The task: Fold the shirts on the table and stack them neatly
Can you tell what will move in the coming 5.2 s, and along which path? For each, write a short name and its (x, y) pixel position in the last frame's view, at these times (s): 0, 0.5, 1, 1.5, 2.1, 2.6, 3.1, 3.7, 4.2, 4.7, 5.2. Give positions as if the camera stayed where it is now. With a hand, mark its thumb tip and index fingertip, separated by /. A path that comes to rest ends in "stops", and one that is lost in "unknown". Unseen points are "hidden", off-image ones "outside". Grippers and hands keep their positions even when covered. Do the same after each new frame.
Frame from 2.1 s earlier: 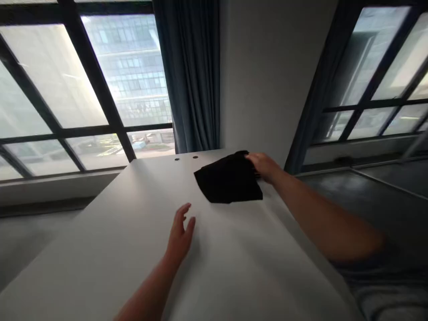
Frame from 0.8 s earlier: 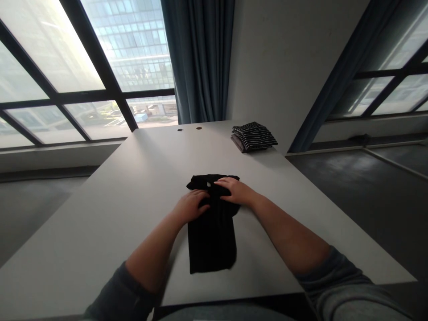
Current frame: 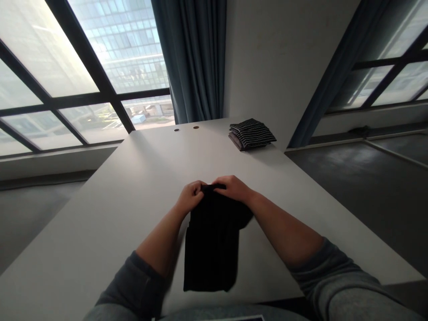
black garment: (213, 237) (213, 239) (212, 240) (213, 241) (214, 240) (215, 229) (218, 230) (219, 230) (218, 227) (216, 242) (217, 238)
left hand: (204, 192)/(205, 194) (207, 187)/(207, 192) (201, 187)/(201, 189) (202, 190)/(203, 188) (207, 190)/(208, 187) (207, 196)/(206, 196) (212, 190)/(206, 192) (213, 193)/(207, 196) (206, 187)/(198, 190) (212, 192)/(214, 187) (213, 191)/(209, 192)
right hand: (214, 190)/(210, 187) (212, 190)/(209, 191) (207, 189)/(207, 191) (211, 188)/(207, 188) (211, 188)/(208, 188) (211, 192)/(208, 193) (212, 190)/(211, 192) (213, 197)/(213, 195) (214, 193)/(211, 193) (217, 177)/(219, 177) (216, 187)/(206, 181)

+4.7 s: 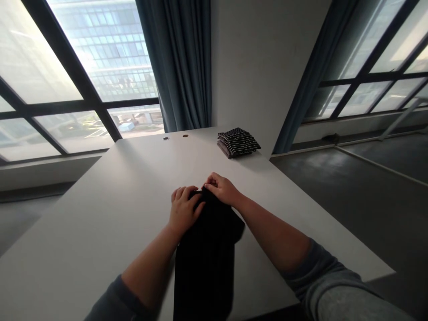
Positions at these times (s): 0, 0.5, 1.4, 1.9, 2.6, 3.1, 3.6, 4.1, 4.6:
black garment: (207, 255) (207, 251) (207, 247) (207, 247) (207, 247) (207, 247) (203, 244) (188, 232) (126, 189)
left hand: (201, 201)/(203, 196) (202, 200)/(199, 202) (200, 199)/(195, 202) (201, 198)/(195, 201) (197, 204)/(193, 203) (202, 204)/(203, 196) (187, 196)/(186, 198) (185, 217)/(184, 199) (141, 194)/(136, 188)
right hand: (206, 186)/(208, 186) (205, 195)/(195, 191) (202, 201)/(198, 200) (201, 200)/(202, 201) (201, 202)/(200, 205) (203, 197)/(200, 199) (215, 191)/(215, 188) (213, 190)/(208, 187) (237, 151)/(236, 145)

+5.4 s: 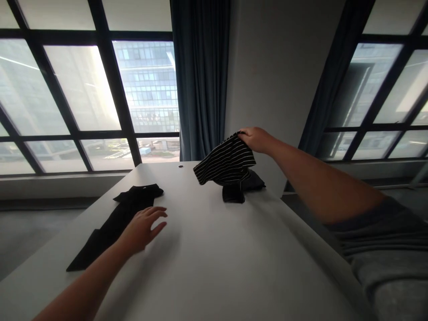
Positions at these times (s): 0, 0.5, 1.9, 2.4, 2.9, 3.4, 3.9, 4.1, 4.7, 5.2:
black shirt with white stripes: (227, 164) (210, 286) (218, 296) (219, 292) (219, 291) (219, 293) (218, 287) (218, 290) (218, 294) (218, 294)
left hand: (164, 223)/(167, 216) (185, 215)/(188, 217) (205, 232)/(207, 232) (204, 228)/(205, 231) (205, 225)/(205, 231) (205, 225)/(204, 232) (201, 222)/(196, 221) (198, 220)/(194, 216) (188, 220)/(184, 215) (192, 218)/(190, 215)
right hand: (238, 135)/(236, 138) (234, 193)/(237, 193) (210, 230)/(206, 229) (209, 229)/(208, 229) (208, 230)/(206, 234) (212, 227)/(207, 231) (206, 231)/(208, 228) (207, 235)/(206, 231) (209, 235)/(207, 237) (205, 232)/(202, 231)

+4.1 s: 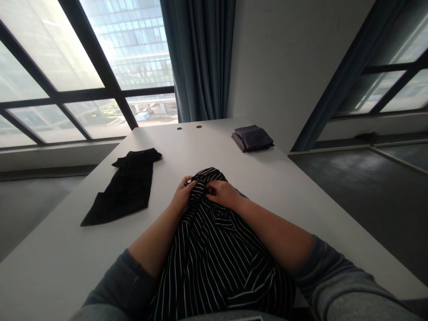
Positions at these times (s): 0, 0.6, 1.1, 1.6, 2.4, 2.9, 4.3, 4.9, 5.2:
left hand: (197, 181)/(193, 178) (188, 182)/(183, 177) (192, 180)/(189, 177) (202, 186)/(199, 190) (200, 185)/(201, 188) (206, 189)/(205, 191) (197, 189)/(200, 188) (209, 201)/(209, 196) (205, 200)/(208, 198)
right hand: (207, 195)/(206, 191) (209, 195)/(208, 196) (206, 192)/(203, 191) (207, 188)/(206, 188) (212, 183)/(212, 185) (209, 186)/(210, 187) (211, 207)/(215, 207) (220, 196)/(219, 198) (213, 207)/(217, 205)

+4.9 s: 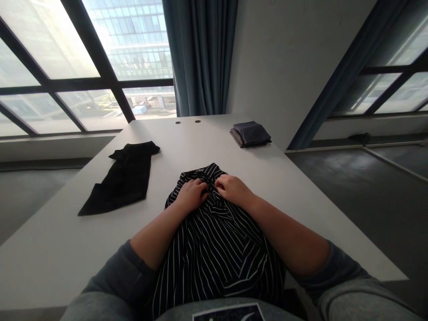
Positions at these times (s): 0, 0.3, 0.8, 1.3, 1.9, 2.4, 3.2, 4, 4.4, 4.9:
black shirt with white stripes: (214, 239) (214, 239) (213, 236) (214, 236) (214, 236) (214, 235) (213, 232) stops
left hand: (206, 194)/(206, 189) (202, 193)/(206, 191) (204, 188)/(205, 190) (209, 190)/(208, 193) (211, 192)/(212, 194) (215, 197)/(219, 196) (214, 186)/(208, 188) (209, 188)/(207, 189) (211, 190)/(208, 191) (207, 186)/(201, 186)
right hand: (217, 189)/(216, 191) (210, 199)/(214, 197) (212, 193)/(211, 194) (212, 189)/(210, 191) (217, 186)/(214, 188) (220, 172)/(220, 174) (215, 189)/(220, 190) (215, 186)/(214, 188) (216, 185)/(216, 188) (221, 182)/(221, 184)

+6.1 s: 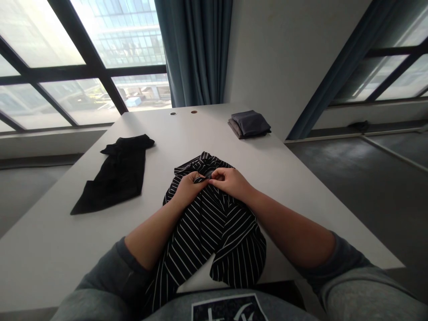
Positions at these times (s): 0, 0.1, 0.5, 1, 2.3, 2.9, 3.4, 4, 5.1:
black shirt with white stripes: (209, 222) (209, 221) (209, 221) (199, 203) (119, 156) (118, 160) stops
gray-blue garment: (251, 122) (251, 122) (251, 122) (251, 122) (252, 119) (248, 107) (228, 205) (236, 219) (232, 230)
left hand: (211, 180)/(205, 182) (209, 179)/(204, 182) (209, 179)/(204, 183) (163, 162)/(162, 162) (144, 168)/(139, 162) (169, 164)/(173, 154) (173, 184)/(176, 188) (185, 181)/(186, 183) (198, 184)/(203, 182)
right hand: (209, 181)/(211, 181) (210, 180)/(211, 181) (213, 180)/(215, 182) (223, 167)/(221, 164) (244, 138)/(246, 127) (258, 59)/(256, 72) (249, 189)/(254, 188) (215, 175)/(210, 178) (206, 182)/(203, 184)

